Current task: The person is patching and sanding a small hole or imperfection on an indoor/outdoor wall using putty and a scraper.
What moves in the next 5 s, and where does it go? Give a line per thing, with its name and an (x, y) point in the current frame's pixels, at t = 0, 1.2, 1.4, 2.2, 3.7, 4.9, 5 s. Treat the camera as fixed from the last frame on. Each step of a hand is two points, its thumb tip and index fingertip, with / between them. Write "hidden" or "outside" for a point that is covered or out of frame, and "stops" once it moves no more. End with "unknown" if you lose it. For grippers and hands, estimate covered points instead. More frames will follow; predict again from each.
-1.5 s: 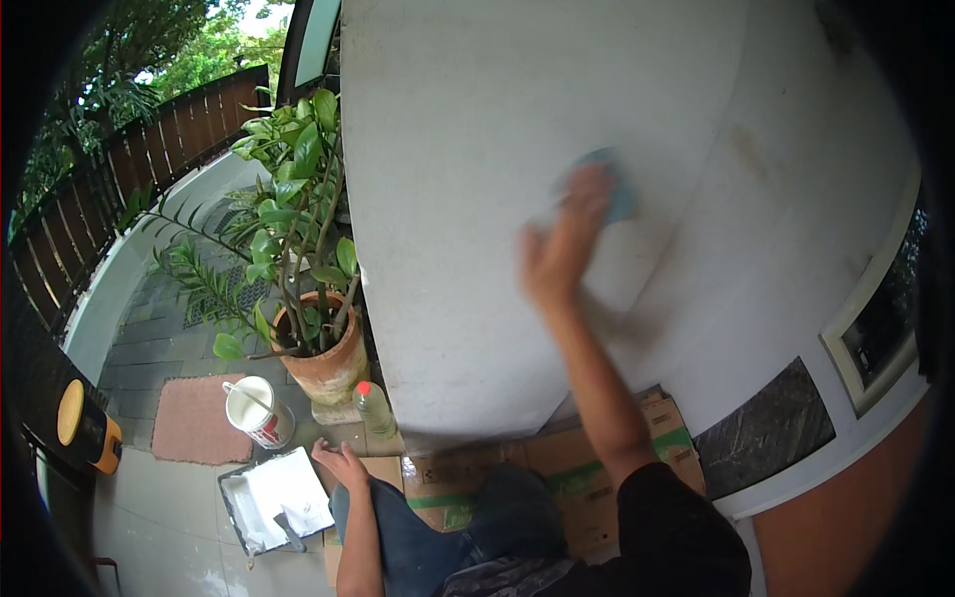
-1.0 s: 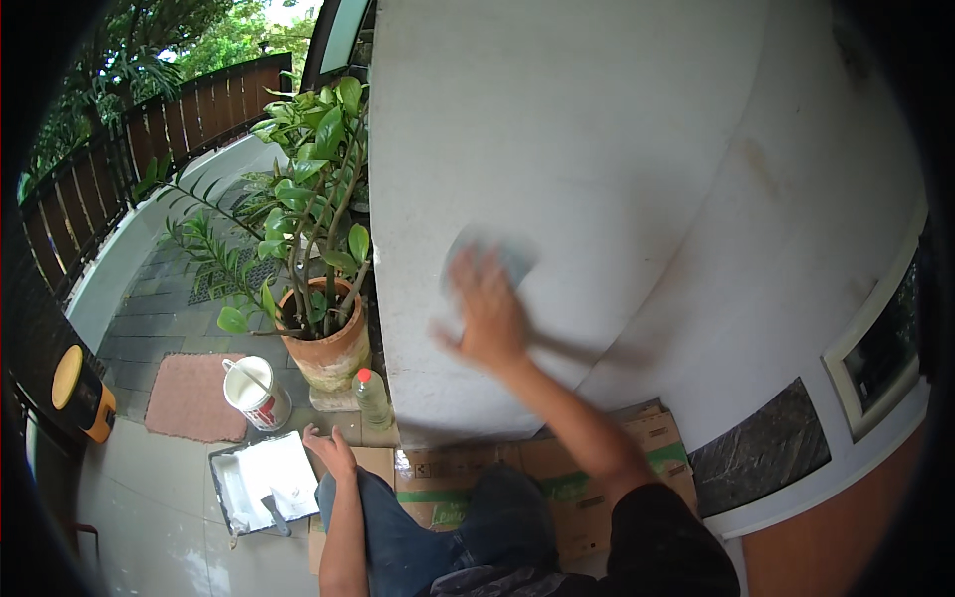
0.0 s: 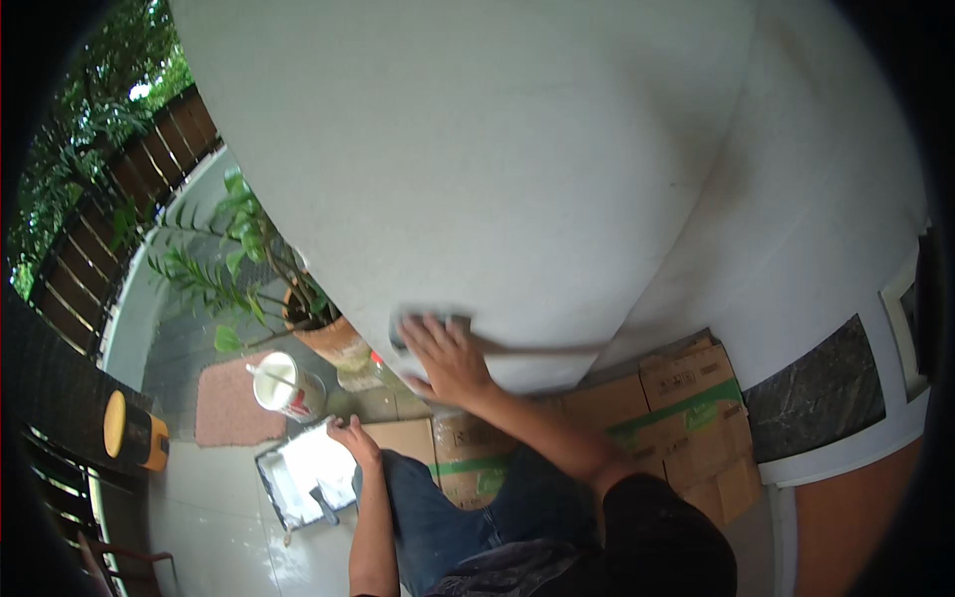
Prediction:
blue-grey sandpaper piece: (428, 327) (560, 298) (554, 331) (558, 336) hidden (475, 459) (475, 459)
putty knife with dark handle: (321, 501) (321, 501) (321, 501) (321, 501) (349, 428) (449, 435) (451, 434)
left hand: (352, 417)/(334, 416) (364, 411)/(342, 406) (368, 411)/(348, 407) (369, 417)/(348, 411) (365, 469)/(380, 464) (415, 426)/(402, 423) (419, 428)/(404, 426)
right hand: (405, 378)/(403, 326) (520, 342)/(535, 298) (521, 364)/(533, 329) (513, 362)/(521, 332) (347, 470)/(346, 444) (468, 449)/(463, 430) (473, 447)/(467, 428)

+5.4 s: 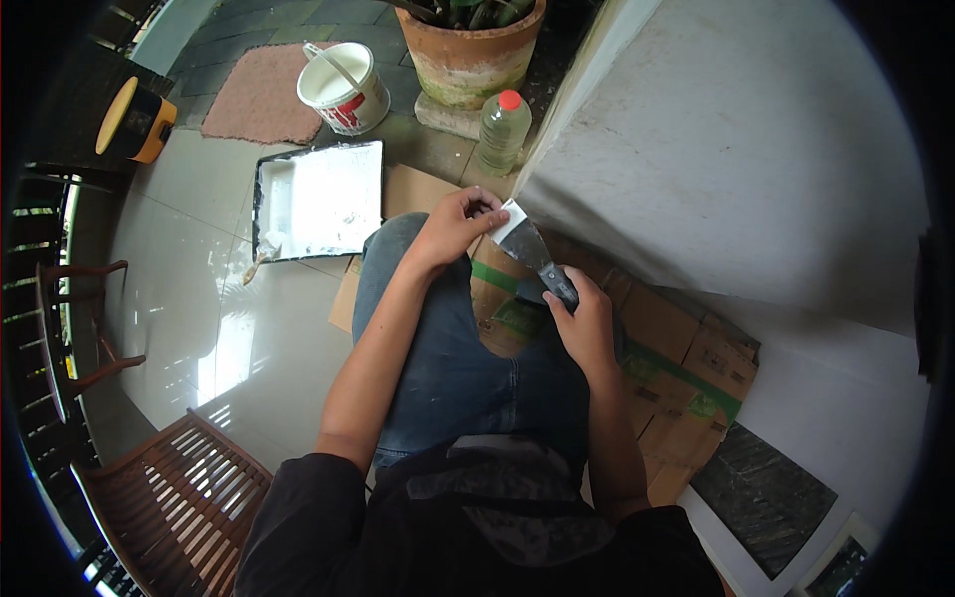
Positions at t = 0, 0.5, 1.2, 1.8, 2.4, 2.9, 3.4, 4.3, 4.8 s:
blue-grey sandpaper piece: (530, 291) (531, 285) (384, 153) (316, 216) (336, 220) (333, 235) (319, 235) (334, 218) (321, 226)
putty knife with dark handle: (537, 257) (504, 245) (358, 258) (344, 273) (337, 279) (317, 294) (304, 289) (294, 263) (305, 263)
left hand: (510, 217)/(500, 215) (499, 207)/(510, 211) (346, 233)/(349, 218) (333, 247)/(333, 242) (325, 252)/(327, 245) (317, 267)/(322, 262) (307, 268)/(312, 263) (298, 262)/(281, 246) (315, 261)/(294, 230)
right hand: (551, 290)/(561, 267) (526, 268)/(528, 267) (391, 165)/(398, 161) (322, 232)/(325, 231) (341, 210)/(339, 211) (324, 238)/(333, 238) (312, 242)/(317, 247) (326, 216)/(336, 213) (315, 230)/(324, 225)

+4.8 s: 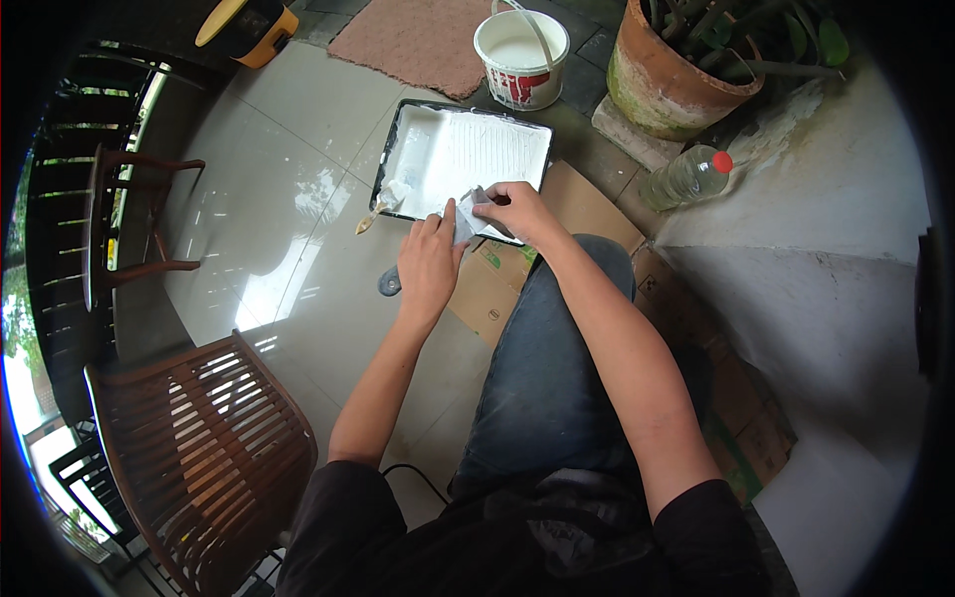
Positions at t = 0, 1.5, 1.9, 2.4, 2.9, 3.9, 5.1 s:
blue-grey sandpaper piece: (486, 209) (541, 212) (541, 212) (541, 212) (541, 212) hidden hidden
putty knife with dark handle: (448, 239) (496, 353) (500, 367) (485, 307) (466, 278) (448, 211) (820, 398)
left hand: (466, 244)/(451, 202) (522, 332)/(482, 326) (528, 344)/(477, 340) (520, 302)/(464, 293) (498, 278)/(437, 254) (476, 218)/(428, 192) (812, 377)/(812, 365)
right hand: (474, 209)/(481, 204) (526, 365)/(532, 347) (517, 383)/(535, 360) (495, 304)/(517, 294) (477, 249)/(503, 264) (451, 168)/(457, 173) (790, 397)/(823, 401)

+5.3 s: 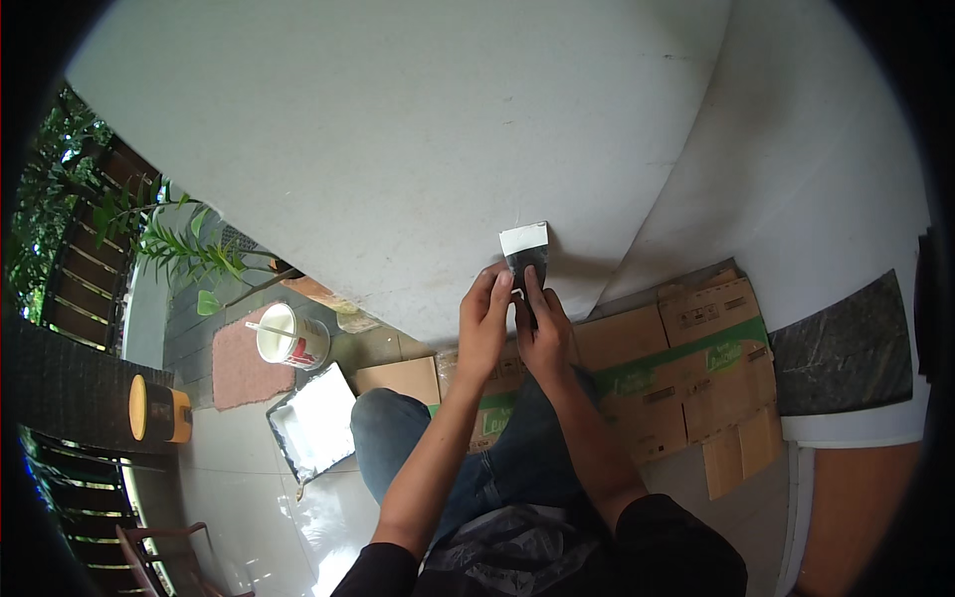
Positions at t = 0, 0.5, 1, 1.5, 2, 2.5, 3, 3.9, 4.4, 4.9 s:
putty knife with dark handle: (527, 269) (532, 257) (537, 268) (546, 259) (537, 248) (544, 256) (541, 265) (526, 262) (512, 258) (513, 251)
left hand: (503, 273)/(518, 270) (515, 242)/(535, 259) (518, 255)/(540, 269) (523, 242)/(554, 256) (515, 236)/(545, 256) (522, 242)/(546, 254) (522, 252)/(543, 267) (505, 252)/(530, 271) (487, 260)/(508, 278) (495, 254)/(516, 271)
right hand: (523, 305)/(532, 267) (515, 298)/(524, 262) (523, 310)/(532, 273) (544, 294)/(544, 256) (538, 289)/(535, 255) (532, 292)/(536, 258) (528, 303)/(534, 271) (517, 306)/(521, 274) (497, 300)/(501, 269) (503, 294)/(510, 260)

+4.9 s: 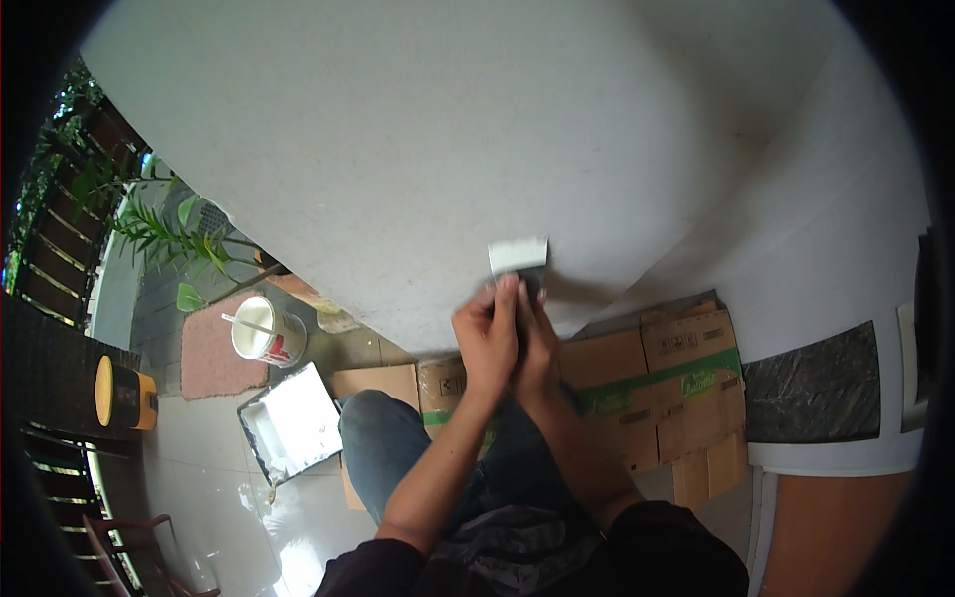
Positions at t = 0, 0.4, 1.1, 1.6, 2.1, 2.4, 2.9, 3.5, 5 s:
putty knife with dark handle: (525, 279) (552, 297) (597, 271) (588, 269) (589, 271) (592, 267) (592, 259) (694, 158) (699, 203)
left hand: (511, 283)/(527, 301) (543, 294)/(549, 312) (524, 293)/(545, 240) (516, 308)/(543, 262) (508, 321)/(531, 269) (508, 327)/(527, 270) (501, 327)/(521, 270) (369, 250)/(384, 184) (266, 262)/(249, 225)
right hand: (509, 320)/(520, 288) (531, 327)/(546, 298) (580, 299)/(597, 265) (569, 292)/(588, 261) (566, 296)/(586, 263) (573, 296)/(591, 263) (573, 287)/(594, 252) (664, 210)/(700, 167) (677, 238)/(713, 200)

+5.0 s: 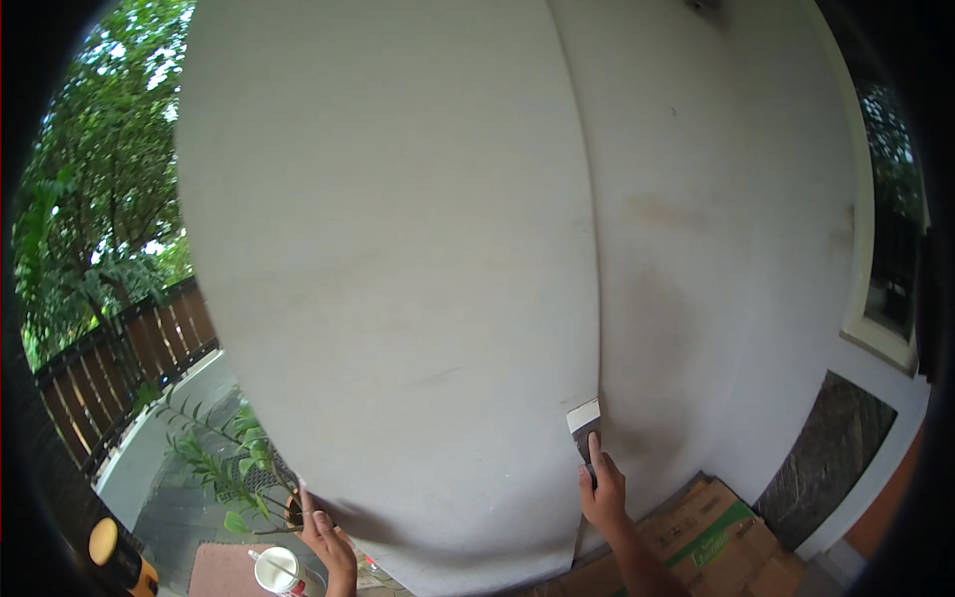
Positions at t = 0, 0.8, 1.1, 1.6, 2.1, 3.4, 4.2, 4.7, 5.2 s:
putty knife with dark handle: (588, 439) (478, 255) (479, 233) (506, 479) (519, 495) (519, 589) outside (499, 584) (459, 571)
left hand: (316, 510)/(302, 487) (349, 492)/(306, 465) (351, 490)/(310, 463) (347, 491)/(318, 463) (333, 502)/(328, 483) (416, 591)/(416, 590) (417, 586)/(422, 580) (405, 587)/(423, 585) (403, 582)/(428, 582)
right hand: (583, 467)/(594, 432) (485, 298)/(475, 234) (482, 276)/(473, 214) (501, 498)/(503, 469) (515, 517)/(514, 489) outside/(525, 584) outside (502, 589)/(522, 585) (462, 578)/(481, 574)

